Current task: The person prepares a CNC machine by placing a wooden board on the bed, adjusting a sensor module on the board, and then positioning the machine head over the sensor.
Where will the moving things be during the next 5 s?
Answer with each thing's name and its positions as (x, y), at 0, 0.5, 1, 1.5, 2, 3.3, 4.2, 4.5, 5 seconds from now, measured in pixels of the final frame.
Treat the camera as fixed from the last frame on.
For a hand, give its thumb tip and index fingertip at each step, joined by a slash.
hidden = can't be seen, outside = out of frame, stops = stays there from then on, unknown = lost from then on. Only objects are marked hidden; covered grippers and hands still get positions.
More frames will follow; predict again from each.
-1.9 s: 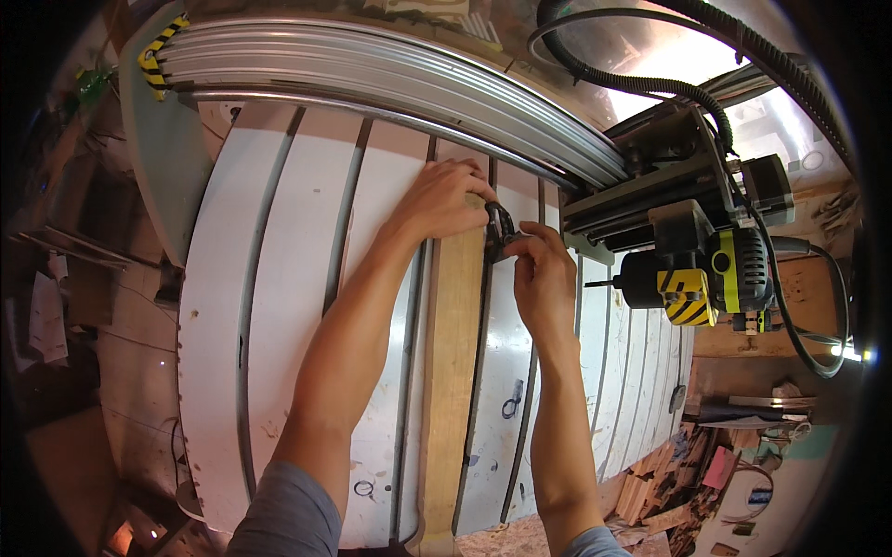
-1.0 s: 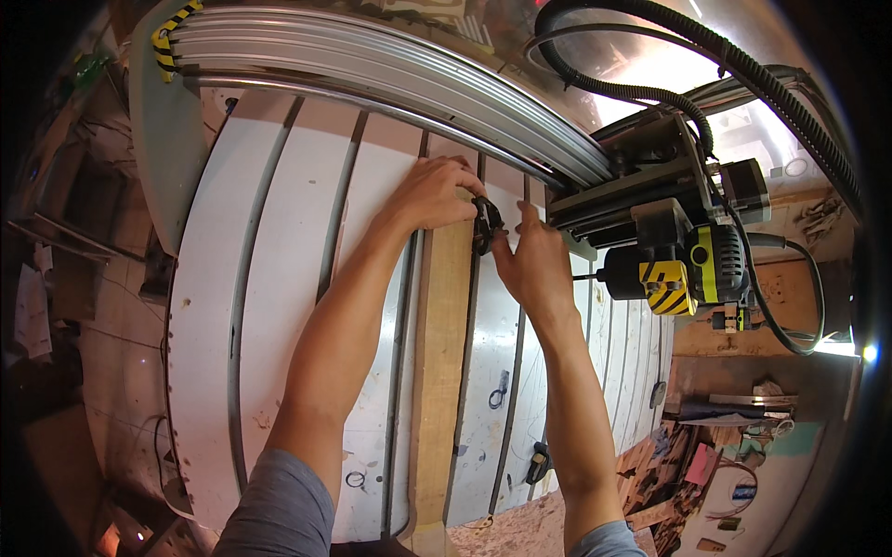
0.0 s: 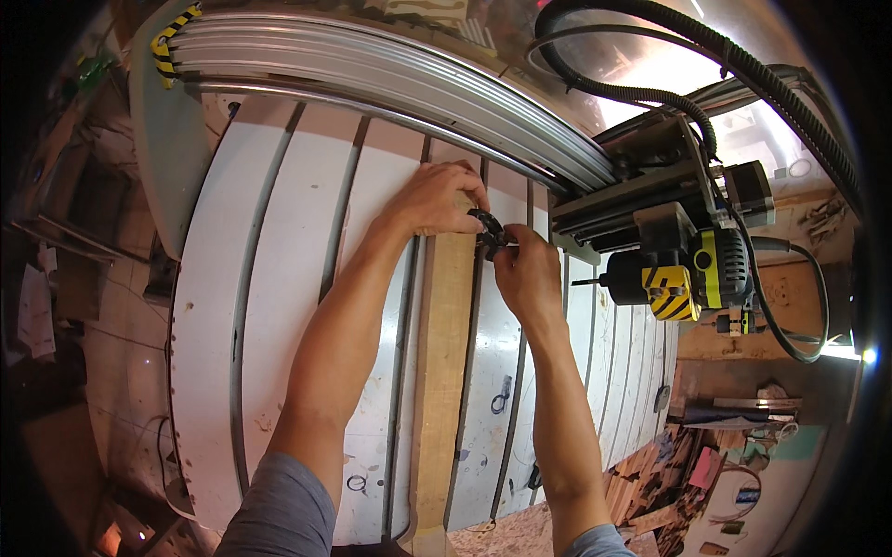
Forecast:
right hand: (513, 247)/(507, 229) (503, 242)/(506, 229) (499, 232)/(507, 236) (514, 241)/(512, 218) (505, 242)/(508, 234) (503, 244)/(508, 230) (498, 236)/(508, 240) (501, 238)/(508, 238) (512, 250)/(500, 232)

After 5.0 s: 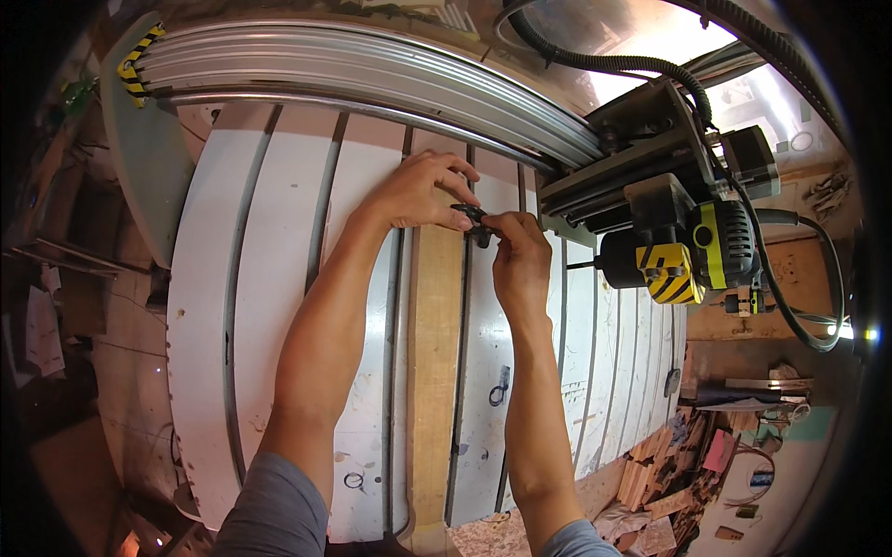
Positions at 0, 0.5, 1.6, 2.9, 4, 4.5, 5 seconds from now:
left hand: (459, 231)/(472, 204) (460, 231)/(472, 205) (460, 231)/(472, 204) (451, 199)/(472, 187) (356, 217)/(357, 189) (354, 518)/(358, 507) (356, 519)/(354, 500)
right hand: (503, 234)/(489, 216) (496, 230)/(499, 224) (491, 220)/(494, 213) (488, 221)/(484, 209) (512, 509)/(512, 499) (474, 524)/(469, 513) (489, 515)/(480, 501)

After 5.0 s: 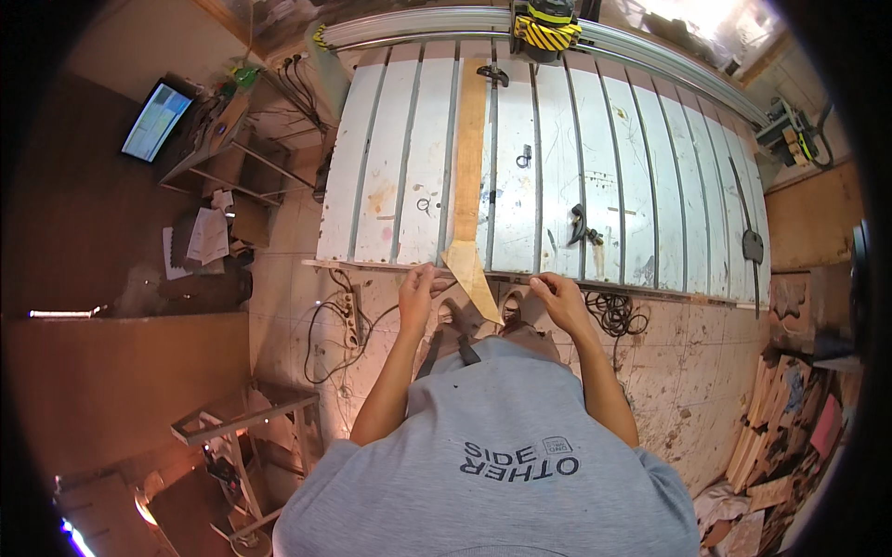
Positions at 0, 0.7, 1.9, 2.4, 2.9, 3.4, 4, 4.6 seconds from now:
left hand: (429, 269)/(434, 266) (423, 261)/(414, 255) (490, 118)/(477, 105) (496, 85)/(479, 72) (514, 111)/(505, 101) (515, 106)/(501, 91) (514, 106)/(500, 89) (510, 107)/(503, 97)
right hand: (534, 281)/(535, 281) (547, 221)/(546, 223) (499, 96)/(506, 70) (502, 92)/(505, 82) (515, 92)/(510, 79) (497, 74)/(495, 71) (497, 79)/(496, 75) (518, 93)/(512, 86)

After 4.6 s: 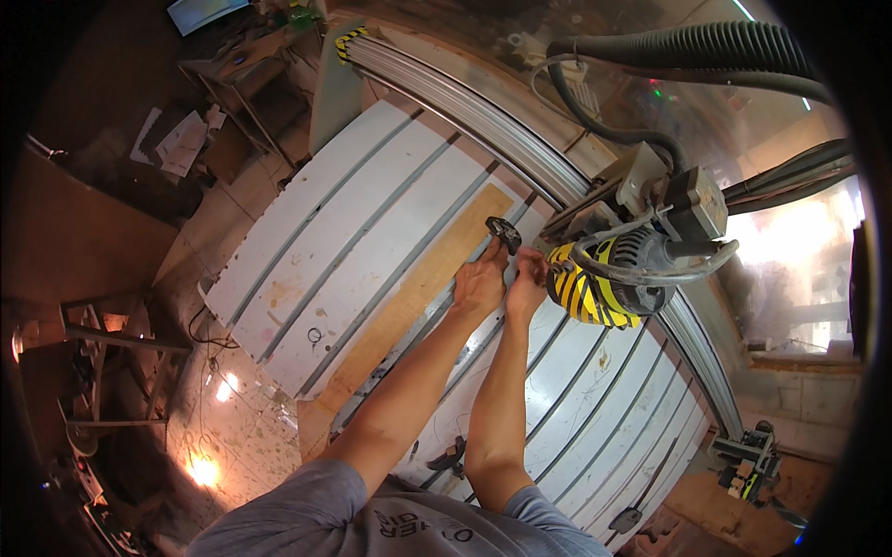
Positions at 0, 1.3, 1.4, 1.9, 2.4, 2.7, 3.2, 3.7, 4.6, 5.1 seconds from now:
left hand: (498, 268)/(502, 249) (502, 265)/(499, 248) (500, 267)/(495, 252) (498, 268)/(496, 252) (500, 267)/(498, 249) (503, 267)/(503, 248) (500, 267)/(502, 245) (496, 265)/(504, 241) (497, 266)/(503, 244) (467, 289)/(454, 257)
right hand: (519, 258)/(521, 245) (504, 263)/(517, 242) (499, 264)/(509, 245) (497, 261)/(517, 240) (500, 261)/(515, 244) (509, 252)/(526, 228) (501, 257)/(505, 243) (507, 236)/(513, 234) (502, 234)/(515, 233) (500, 226)/(514, 239)

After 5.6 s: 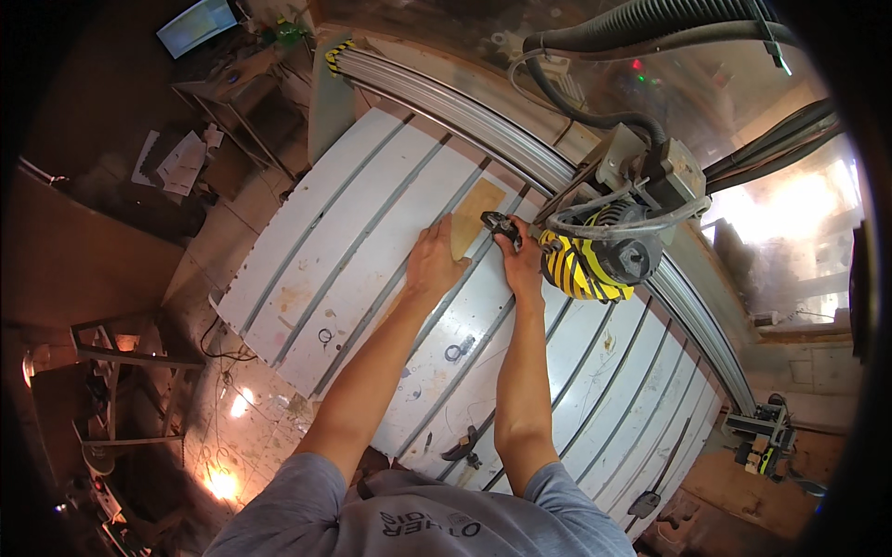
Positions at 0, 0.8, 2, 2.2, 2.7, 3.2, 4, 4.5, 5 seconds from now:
left hand: (465, 262)/(446, 214) (463, 261)/(446, 214) (465, 261)/(446, 213) (468, 262)/(450, 214) (466, 260)/(448, 214) (467, 260)/(450, 214) (466, 259)/(450, 214) (466, 260)/(448, 214) (391, 297)/(387, 266)
right hand: (502, 238)/(514, 220) (507, 229)/(504, 219) (503, 225)/(507, 228) (507, 229)/(510, 221) (510, 236)/(504, 213) (511, 233)/(507, 216) (502, 229)/(516, 221) (504, 212)/(513, 234) (502, 298)/(505, 307)

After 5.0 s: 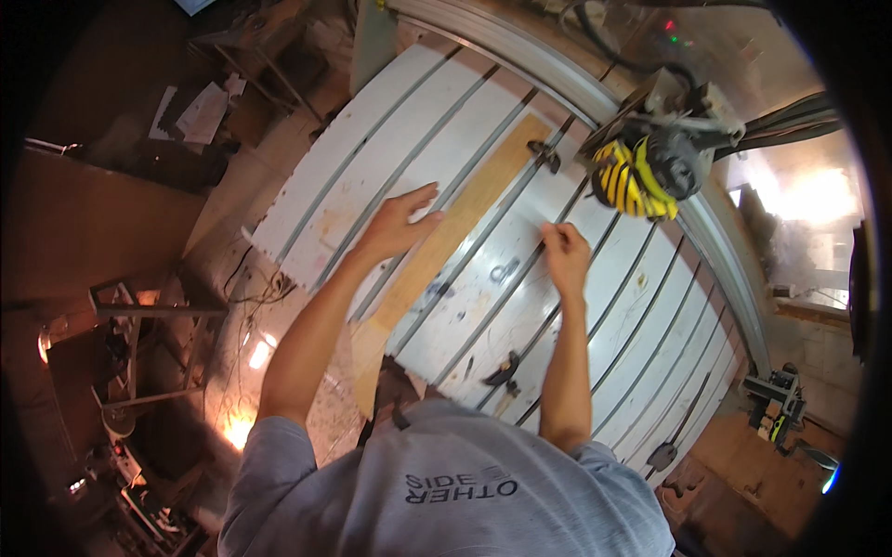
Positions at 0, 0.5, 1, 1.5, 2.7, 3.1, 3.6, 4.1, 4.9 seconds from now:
black hold-down clamp with wing nut: (503, 372) (503, 372) (507, 369) (517, 364) (264, 344) (237, 330) (234, 304) (229, 300) (213, 316)
left hand: (439, 216)/(434, 187) (376, 331)/(371, 305) (380, 324)/(379, 296) (363, 321)/(362, 296) (285, 306)/(304, 312) (261, 298)/(279, 304) (252, 276)/(266, 283) (250, 275)/(261, 284) (249, 284)/(255, 290)
right hand: (547, 224)/(548, 235) (559, 325)/(561, 328) (512, 355)/(534, 340) (515, 355)/(534, 345) (274, 349)/(286, 327) (275, 342)/(288, 324) (263, 354)/(258, 330) (259, 358)/(253, 340) (241, 322)/(272, 291)

